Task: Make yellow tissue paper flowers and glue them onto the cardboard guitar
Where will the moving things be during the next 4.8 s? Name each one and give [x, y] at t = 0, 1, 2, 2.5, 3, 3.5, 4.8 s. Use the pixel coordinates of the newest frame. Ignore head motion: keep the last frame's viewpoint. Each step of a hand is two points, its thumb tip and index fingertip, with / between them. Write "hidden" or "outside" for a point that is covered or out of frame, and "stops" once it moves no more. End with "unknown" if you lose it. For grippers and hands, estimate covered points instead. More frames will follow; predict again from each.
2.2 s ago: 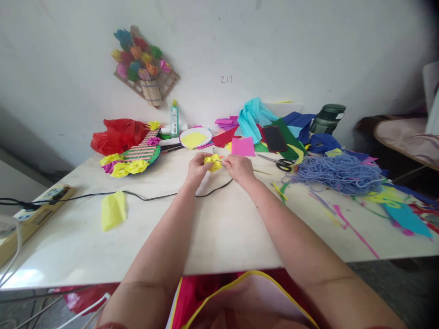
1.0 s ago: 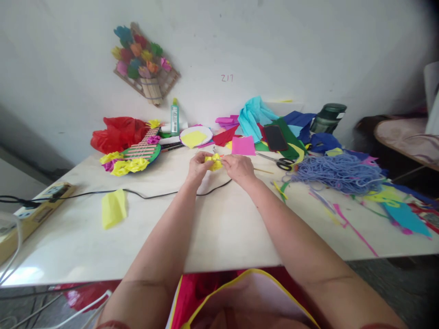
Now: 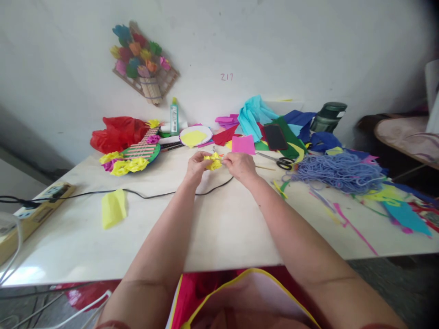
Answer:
right hand: [224, 161]/[223, 162] [224, 162]/[222, 163] [227, 159]/[226, 161] [225, 160]/[226, 167] [227, 159]/[225, 161] [227, 159]/[225, 158] [226, 163]/[215, 158]

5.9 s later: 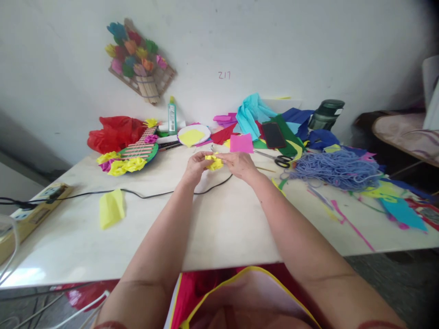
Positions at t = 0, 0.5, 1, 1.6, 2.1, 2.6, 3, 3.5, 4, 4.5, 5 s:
yellow tissue paper flower: [215, 162] [215, 163] [215, 162] [214, 160] [211, 157] [214, 157] [215, 158] [211, 157] [208, 157] stops
thin wooden stick: [220, 158] [219, 158] [220, 158] [222, 157] [225, 152] [221, 153] [224, 152] [241, 135] [222, 141] [224, 155] [223, 157]
left hand: [215, 161]/[212, 154] [217, 162]/[213, 156] [215, 161]/[213, 156] [215, 160]/[211, 154] [211, 156]/[206, 152] [215, 157]/[208, 154] [217, 159]/[207, 150] [211, 158]/[205, 149] [207, 158]/[202, 150] stops
right hand: [225, 161]/[214, 155] [223, 162]/[214, 157] [223, 162]/[215, 156] [225, 161]/[219, 156] [226, 157]/[223, 157] [220, 160]/[220, 163] [222, 159]/[221, 160] [237, 139]/[231, 144] [228, 148]/[225, 150] [227, 157]/[226, 158] [228, 158]/[227, 160]

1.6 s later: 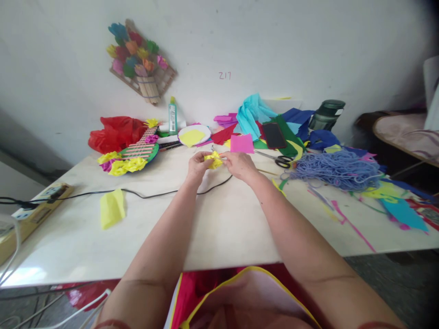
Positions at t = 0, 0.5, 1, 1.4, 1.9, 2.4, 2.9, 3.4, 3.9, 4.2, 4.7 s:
yellow tissue paper flower: [214, 160] [211, 157] [214, 157] [216, 158] [211, 157] [208, 157] stops
thin wooden stick: [222, 157] [226, 152] [222, 154] [224, 152] [242, 135] [223, 141] [224, 155] stops
left hand: [216, 160]/[211, 154] [212, 156]/[207, 152] [216, 157]/[208, 154] [217, 159]/[207, 150] [211, 158]/[205, 150] stops
right hand: [225, 161]/[220, 156] [227, 157]/[224, 157] [220, 160]/[220, 163] [223, 159]/[222, 160] [237, 139]/[231, 144] [228, 148]/[226, 151] [227, 157]/[226, 158] stops

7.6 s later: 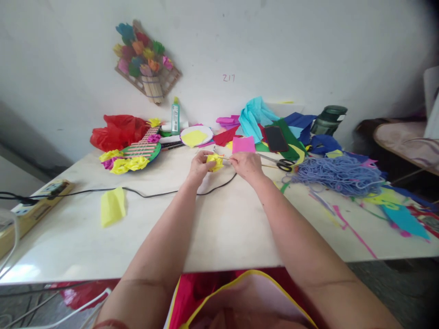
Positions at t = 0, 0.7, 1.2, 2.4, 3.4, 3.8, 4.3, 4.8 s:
right hand: [230, 160]/[230, 161] [230, 162]/[229, 162] [229, 162]/[230, 168] [229, 161]/[221, 153] stops

